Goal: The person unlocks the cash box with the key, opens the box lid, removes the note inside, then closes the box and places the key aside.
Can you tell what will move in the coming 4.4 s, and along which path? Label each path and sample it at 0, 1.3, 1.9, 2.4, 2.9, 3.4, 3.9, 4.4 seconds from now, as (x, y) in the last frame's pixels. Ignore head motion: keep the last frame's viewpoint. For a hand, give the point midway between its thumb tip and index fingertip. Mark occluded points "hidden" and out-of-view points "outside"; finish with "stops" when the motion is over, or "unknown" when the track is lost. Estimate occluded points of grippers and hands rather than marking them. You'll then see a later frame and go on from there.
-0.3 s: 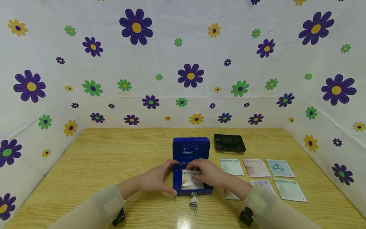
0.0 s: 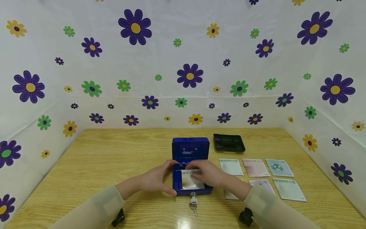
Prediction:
white and brown play banknote: (193, 179) (226, 177) (244, 207) (242, 214) stops
right hand: (189, 171) (223, 164) (235, 192) (233, 201) (233, 202) (233, 191) (231, 161) (228, 145)

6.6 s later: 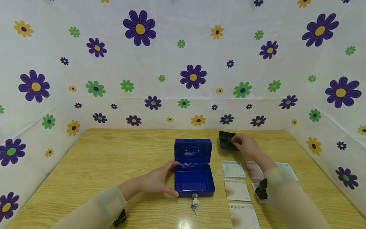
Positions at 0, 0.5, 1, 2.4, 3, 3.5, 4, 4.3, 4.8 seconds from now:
black coin tray: (234, 142) (236, 153) (228, 169) (193, 178) stops
left hand: (181, 176) (181, 175) (181, 175) (181, 175) (181, 175) (181, 175) (178, 171) (172, 152) (178, 141)
right hand: (232, 142) (237, 155) (229, 170) (192, 178) (192, 179) (192, 178) (207, 163) (216, 145) (209, 142)

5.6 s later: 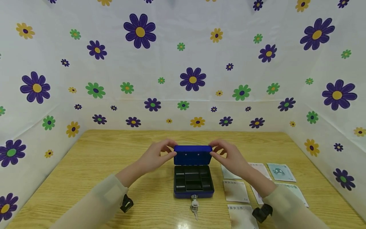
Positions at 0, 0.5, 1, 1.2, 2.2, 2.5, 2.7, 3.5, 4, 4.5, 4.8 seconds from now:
blue cash box lid: (193, 155) (194, 162) (194, 173) (194, 176) stops
left hand: (179, 149) (179, 162) (179, 181) (180, 187) (182, 189) stops
right hand: (209, 148) (211, 162) (211, 180) (210, 187) (210, 188) (210, 188) (210, 188) (203, 201) (195, 205) stops

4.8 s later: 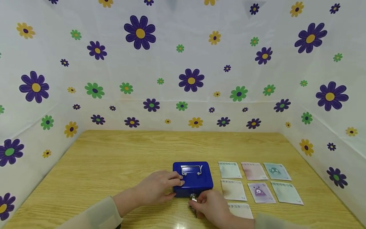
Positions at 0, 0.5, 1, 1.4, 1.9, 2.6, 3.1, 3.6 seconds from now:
bunch of silver keys: (194, 205) (194, 205) (195, 205) (198, 207) (207, 206) (213, 215) stops
right hand: (193, 203) (195, 201) (196, 206) (198, 205) (208, 205) (213, 211) stops

